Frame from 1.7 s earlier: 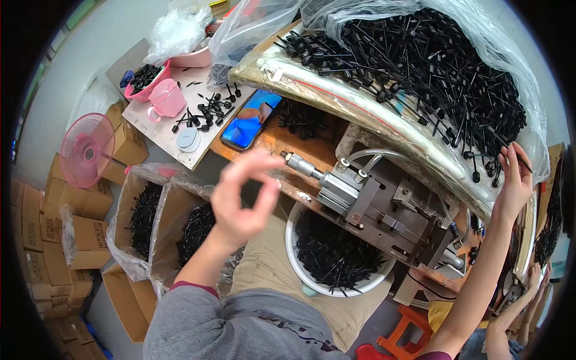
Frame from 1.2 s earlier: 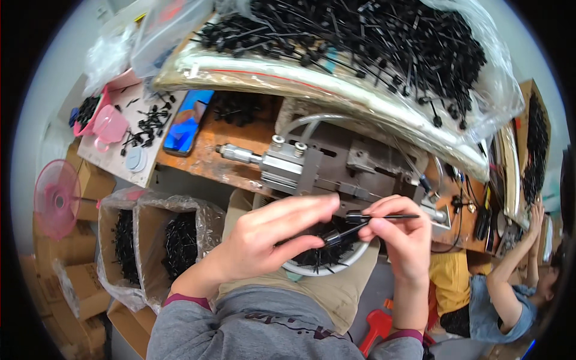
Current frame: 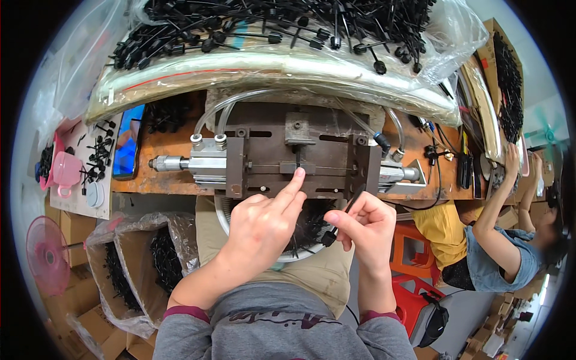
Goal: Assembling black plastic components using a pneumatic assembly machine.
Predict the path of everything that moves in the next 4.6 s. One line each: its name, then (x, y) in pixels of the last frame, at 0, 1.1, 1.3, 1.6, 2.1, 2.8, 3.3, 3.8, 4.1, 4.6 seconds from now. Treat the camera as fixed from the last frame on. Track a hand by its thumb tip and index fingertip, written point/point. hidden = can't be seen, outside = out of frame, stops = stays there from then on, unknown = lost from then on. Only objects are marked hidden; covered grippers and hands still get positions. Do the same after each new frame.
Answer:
black plastic wand with cap: (340, 220) (299, 163) (299, 159) (302, 159) (299, 167) hidden hidden hidden hidden hidden
left hand: (292, 214)/(295, 199) (293, 219)/(295, 203) (294, 212)/(296, 197) (298, 210)/(300, 197) (294, 222)/(295, 211) outside outside outside outside outside
right hand: (327, 213)/(347, 224) (327, 218)/(324, 219) (319, 230)/(320, 229) (390, 340)/(399, 309) outside (359, 348)/(399, 353) (341, 358)/outside outside/(382, 356) outside outside

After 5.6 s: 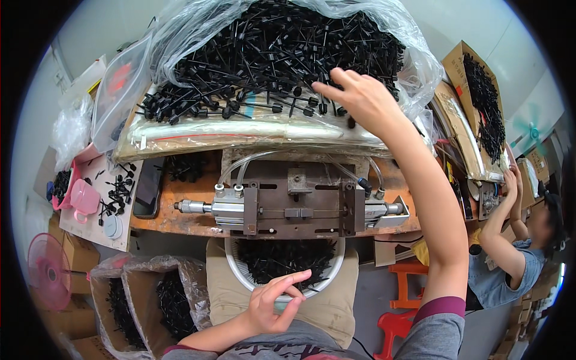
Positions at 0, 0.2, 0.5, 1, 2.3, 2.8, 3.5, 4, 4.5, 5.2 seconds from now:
black plastic wand with cap: hidden hidden (328, 99) (358, 93) (299, 208) (299, 207) hidden hidden hidden hidden
black plastic wand with cap: hidden hidden (328, 99) (362, 91) (345, 225) (337, 244) (302, 230) (300, 206) (299, 206) (287, 273)
black plastic wand with cap: hidden hidden (330, 98) (368, 88) (352, 227) (353, 257) (352, 227) (368, 227) (343, 264) (313, 258)
black plastic wand with cap: hidden hidden (332, 98) (379, 86) (371, 245) (357, 231) (369, 247) (372, 258) (351, 241) (318, 244)
left hand: (295, 297)/(289, 274) (287, 294)/(279, 270) (286, 291)/(277, 262) (282, 288)/(280, 265) (298, 254)/(301, 239) (297, 250)/(300, 238) (300, 271)/(302, 252) (300, 249)/(301, 237) (299, 249)/(298, 238) (310, 287)/(310, 266)
right hand: (347, 97)/(327, 88) (330, 103)/(321, 98) (332, 103)/(324, 89) (363, 82)/(357, 79) (355, 243)/(353, 233) (365, 232)/(352, 236) (366, 236)/(355, 228) (353, 250)/(357, 238) (336, 249)/(344, 242) (311, 265)/(313, 244)

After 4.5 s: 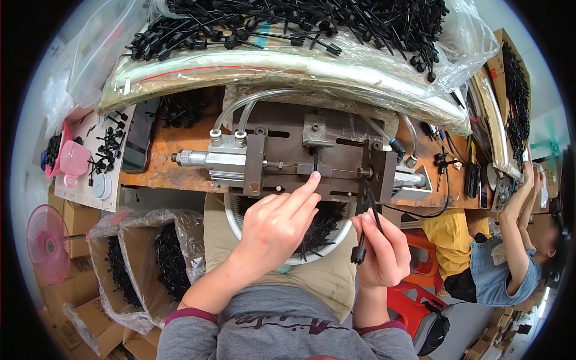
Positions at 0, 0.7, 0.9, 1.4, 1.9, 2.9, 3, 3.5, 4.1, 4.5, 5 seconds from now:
black plastic wand with cap: (316, 162) (295, 245) (309, 260) hidden hidden hidden hidden hidden hidden hidden hidden
black plastic wand with cap: (362, 241) (327, 229) (310, 209) (316, 161) (317, 162) (278, 219) (277, 230) (269, 244) (85, 27) hidden hidden
black plastic wand with cap: (375, 214) (335, 213) (350, 207) (397, 212) (368, 211) (317, 161) (317, 161) hidden hidden hidden hidden
left hand: (311, 214)/(310, 201) (320, 264)/(324, 239) (311, 251)/(323, 223) (296, 218)/(313, 198) (297, 217)/(313, 199) (278, 221)/(298, 229) (276, 223)/(298, 237) (268, 232)/(296, 247) unknown
right hand: (355, 221)/(368, 215) (324, 236)/(330, 213) (332, 217)/(341, 201) (367, 231)/(397, 195) (346, 233)/(364, 220) (312, 214)/(314, 202) (312, 214)/(314, 202) (308, 238)/(313, 222) (297, 253)/(301, 238) (295, 257)/(300, 244) unknown

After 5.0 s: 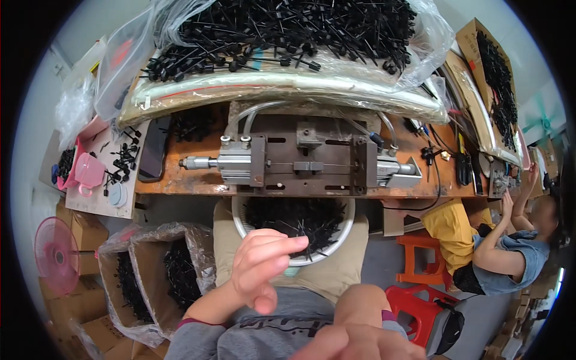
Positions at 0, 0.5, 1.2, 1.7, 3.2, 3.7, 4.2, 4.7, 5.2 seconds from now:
black plastic wand with cap: hidden hidden hidden hidden (354, 24) (390, 9) (357, 35) (316, 193) (311, 165)
black plastic wand with cap: hidden hidden hidden hidden (354, 24) (390, 9) (362, 34) (316, 168) (362, 165)
black plastic wand with cap: hidden hidden hidden hidden (354, 24) (392, 9) (373, 31) (344, 155) (392, 162)
black plastic wand with cap: hidden hidden hidden hidden (354, 24) (392, 9) (373, 31) (340, 164) (383, 171)
left hand: (266, 320)/(287, 258) (297, 295)/(304, 260) (279, 262)/(281, 259) (284, 272)/(286, 262) (284, 271)/(287, 261) (288, 270)/(290, 252) (290, 230)/(292, 210) (300, 221)/(305, 189) (307, 214)/(311, 196)
right hand: outside outside (317, 49)/(326, 34) (276, 38)/(303, 14) (345, 36)/(347, 30) (377, 12)/(375, 8) (374, 30)/(368, 27) (335, 163)/(329, 155) (382, 168)/(378, 158)

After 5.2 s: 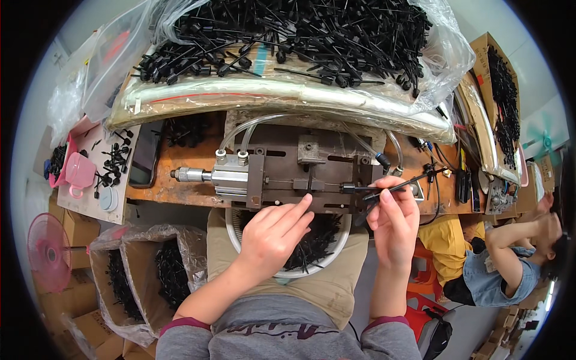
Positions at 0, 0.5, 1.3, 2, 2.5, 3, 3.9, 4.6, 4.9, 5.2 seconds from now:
black plastic wand with cap: (364, 188) (355, 216) (310, 204) (310, 177) hidden hidden hidden hidden hidden hidden
black plastic wand with cap: (396, 187) (381, 209) (365, 217) (356, 230) (328, 236) (325, 255) (321, 254) (309, 177) (310, 177) (308, 192)
black plastic wand with cap: (385, 196) (363, 235) (350, 248) (345, 248) (344, 245) (342, 260) (330, 231) (376, 233) (336, 234) (328, 206)
left hand: (303, 232)/(309, 215) (304, 225)/(309, 211) (311, 244)/(311, 228) (310, 227)/(311, 213) (314, 270)/(321, 252) (307, 284)/(314, 269) (306, 272)/(310, 255) (306, 225)/(308, 212) (305, 223)/(306, 211) (301, 240)/(302, 227)
right hand: (385, 193)/(382, 181) (374, 215)/(372, 204) (360, 222)/(361, 199) (356, 225)/(351, 226) (357, 218)/(345, 205) (349, 225)/(339, 224) (348, 222)/(344, 213) (361, 251)/(381, 225) (330, 248)/(334, 236) (324, 240)/(328, 227)

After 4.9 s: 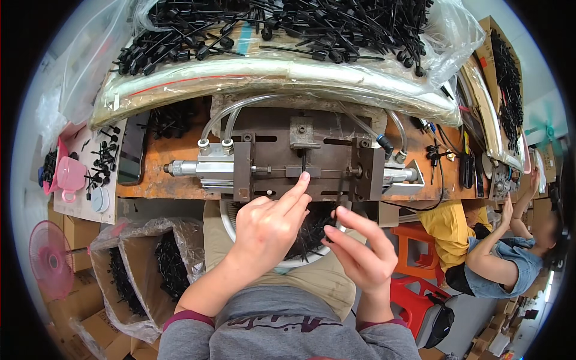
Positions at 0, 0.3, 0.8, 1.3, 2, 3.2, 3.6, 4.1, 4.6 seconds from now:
black plastic wand with cap: (304, 163) (303, 180) hidden hidden hidden hidden hidden hidden hidden
black plastic wand with cap: (334, 225) (324, 194) (303, 164) (302, 191) hidden hidden hidden hidden hidden
left hand: (301, 214)/(301, 200) (296, 232)/(297, 218) (300, 278)/(294, 261) (260, 256)/(257, 257) (273, 263)/(277, 254) (277, 267)/(284, 260) (276, 267)/(284, 259) (270, 289)/(266, 285) unknown
right hand: (328, 241)/(331, 229) (322, 232)/(326, 218) (302, 216)/(304, 205) (301, 224)/(303, 212) (399, 354)/(391, 346) outside (399, 300)/(382, 299) (381, 102)/(387, 92) (321, 37)/(336, 26)

